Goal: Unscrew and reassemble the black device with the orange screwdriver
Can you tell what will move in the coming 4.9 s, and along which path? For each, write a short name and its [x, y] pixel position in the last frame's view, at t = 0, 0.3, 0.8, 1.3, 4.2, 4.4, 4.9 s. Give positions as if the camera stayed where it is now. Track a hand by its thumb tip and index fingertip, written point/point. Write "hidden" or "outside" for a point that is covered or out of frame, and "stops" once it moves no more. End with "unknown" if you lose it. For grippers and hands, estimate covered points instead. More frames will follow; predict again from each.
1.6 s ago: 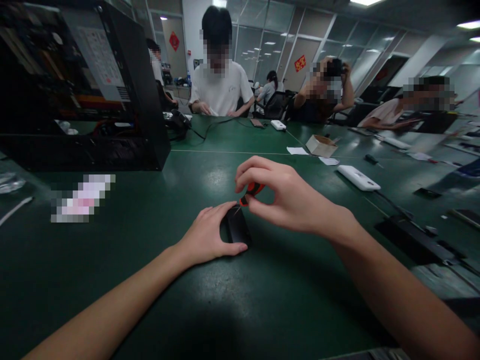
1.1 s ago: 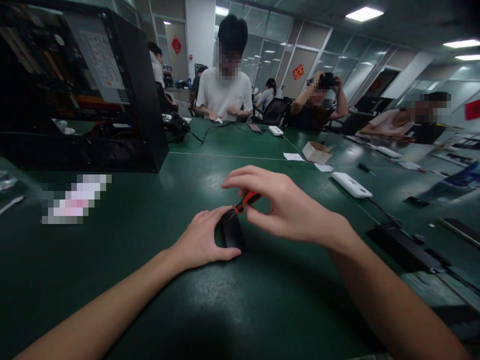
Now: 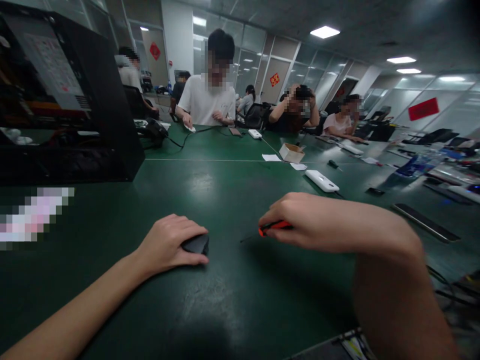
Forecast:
orange and black screwdriver: [267, 229] [252, 232] [237, 229] [237, 229] [233, 230] [229, 233] [235, 215]
left hand: [208, 263]/[206, 237] [213, 254]/[209, 234] [213, 259]/[209, 235] [215, 258]/[209, 235] [211, 245]/[212, 236] [210, 242]/[211, 235] [210, 240]/[209, 235]
right hand: [269, 235]/[260, 242] [254, 238]/[246, 248] [242, 236]/[237, 244] [240, 237]/[237, 244] [237, 233]/[233, 239] [234, 234]/[236, 241] [230, 216]/[233, 221]

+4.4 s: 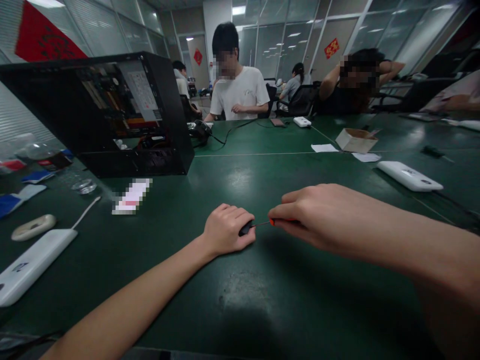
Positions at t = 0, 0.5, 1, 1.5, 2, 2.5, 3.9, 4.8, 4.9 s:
orange and black screwdriver: [275, 221] [280, 205] [286, 218] [283, 218] [282, 206] [290, 214] [278, 209] [283, 226] [280, 228]
black device body with green circuit board: [245, 230] [245, 228] [244, 229] [243, 229] [247, 228] [246, 228] [242, 231] [214, 212] [213, 212]
left hand: [253, 228]/[254, 222] [253, 226]/[252, 222] [252, 227]/[250, 223] [255, 228]/[251, 224] [257, 227]/[256, 221] [265, 236]/[251, 221] [252, 225]/[250, 226] [258, 225]/[251, 222] [257, 226]/[250, 221]
right hand: [280, 223]/[282, 229] [275, 206]/[277, 211] [281, 222]/[292, 225] [280, 219]/[283, 219] [273, 199]/[276, 206] [284, 210]/[286, 215] [274, 203]/[274, 206] [289, 229]/[290, 224] [283, 233]/[285, 230]

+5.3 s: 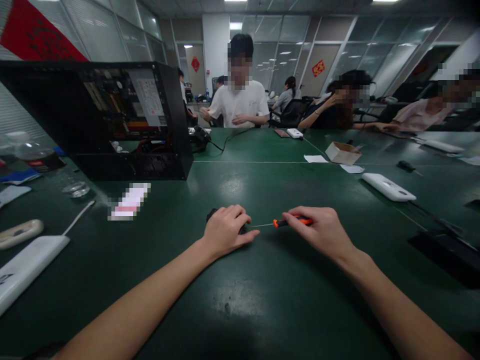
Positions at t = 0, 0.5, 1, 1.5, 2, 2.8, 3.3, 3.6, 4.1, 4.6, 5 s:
orange and black screwdriver: [281, 223] [279, 230] [278, 221] [277, 223] [266, 229] [263, 224] [265, 224] [267, 220] [263, 221] stops
black device body with green circuit board: [212, 216] [211, 215] [211, 214] [212, 213] [235, 227] [225, 216] [223, 211] [229, 211] [238, 211] stops
flat black device cover: hidden hidden hidden hidden hidden [225, 212] [224, 208] [230, 209] [239, 207] stops
left hand: [258, 231]/[248, 224] [253, 216]/[244, 226] [253, 218]/[244, 227] [248, 219]/[243, 227] [247, 222]/[245, 224] [235, 219]/[234, 194] [234, 215]/[230, 192] [242, 220]/[241, 194] [251, 220]/[241, 191] stops
right hand: [284, 217]/[285, 220] [284, 231]/[283, 226] [280, 223]/[282, 215] [280, 227]/[282, 221] [265, 232]/[264, 233] [263, 230]/[267, 228] [264, 229]/[267, 227] [266, 225]/[269, 224] [264, 226]/[264, 220] [263, 228]/[258, 216] [262, 226]/[259, 213]

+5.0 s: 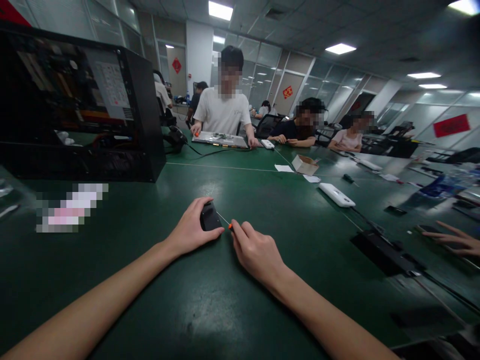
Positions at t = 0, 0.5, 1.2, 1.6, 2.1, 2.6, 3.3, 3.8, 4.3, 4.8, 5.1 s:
orange and black screwdriver: [231, 228] [229, 223] [229, 223] [229, 223] [237, 221] [238, 225] [243, 230] stops
black device body with green circuit board: [209, 219] [210, 221] [208, 224] [208, 224] [203, 228] [202, 220] [198, 226] [196, 219] [324, 201] [326, 214] [326, 214]
flat black device cover: [210, 216] [212, 218] [211, 222] [210, 221] [204, 212] [207, 210] [197, 203] [192, 201] [194, 200] [209, 211] [222, 224]
left hand: [222, 229]/[216, 200] [223, 232]/[217, 204] [223, 235]/[217, 206] [222, 235]/[217, 206] [209, 215]/[208, 201] [208, 230]/[214, 217] [191, 207]/[194, 197] [189, 204]/[190, 197] [182, 194]/[186, 188] [205, 209]/[207, 201] [224, 224]/[225, 221]
right hand: [234, 234]/[231, 221] [235, 235]/[230, 219] [234, 232]/[229, 219] [232, 228]/[226, 221] [240, 226]/[236, 219] [239, 229]/[236, 223] [188, 246]/[203, 212] [199, 228]/[195, 206] [323, 205]/[320, 192] [272, 209]/[274, 190] [221, 237]/[219, 206]

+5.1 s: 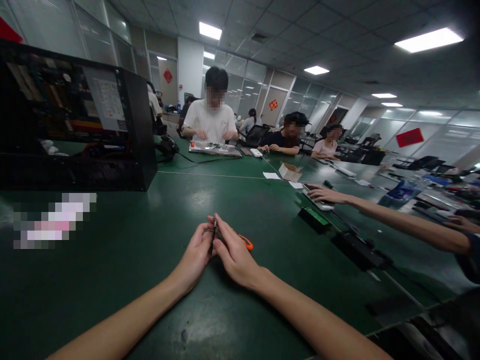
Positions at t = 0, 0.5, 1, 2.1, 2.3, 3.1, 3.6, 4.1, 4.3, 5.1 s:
flat black device cover: [215, 230] [269, 214] [315, 206] [308, 214] [307, 213] [307, 210] [307, 211] [306, 212] [307, 213] [318, 217]
left hand: [216, 231]/[217, 228] [228, 250]/[230, 240] [225, 247]/[231, 248] [218, 239]/[223, 245] [218, 239]/[223, 245] [220, 239]/[225, 245] [217, 239]/[222, 244] [218, 243]/[224, 248] [217, 243]/[224, 248] [208, 219]/[210, 217]
right hand: [213, 243]/[212, 214] [268, 226]/[265, 204] [317, 211]/[318, 206] [311, 214]/[311, 212] [310, 213]/[310, 212] [311, 215]/[306, 204] [309, 210]/[309, 207] [308, 211]/[309, 208] [311, 213]/[308, 210] [349, 249]/[355, 247]

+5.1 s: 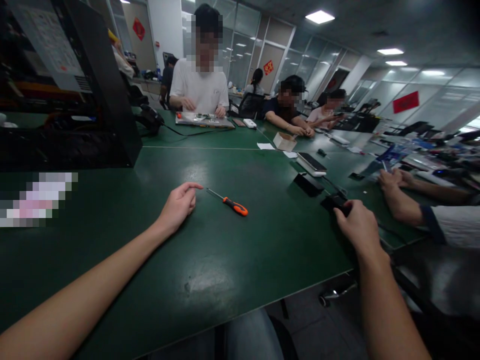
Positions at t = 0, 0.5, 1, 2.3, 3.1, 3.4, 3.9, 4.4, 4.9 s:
orange and black screwdriver: [229, 202] [229, 202] [235, 206] [232, 177] [231, 178] [232, 177] [233, 180] [234, 175] [234, 174]
black rectangular device: [337, 206] [235, 208] [212, 213] stops
left hand: [199, 190]/[202, 188] [208, 199]/[206, 186] [213, 217]/[216, 206] [218, 225]/[222, 208] stops
right hand: [334, 208]/[340, 206] [238, 216]/[245, 211] [233, 223]/[226, 201] [225, 169]/[232, 171] [219, 161]/[237, 166] [220, 156]/[240, 165] [215, 165]/[239, 165] [220, 152]/[242, 165] [226, 150]/[241, 169]

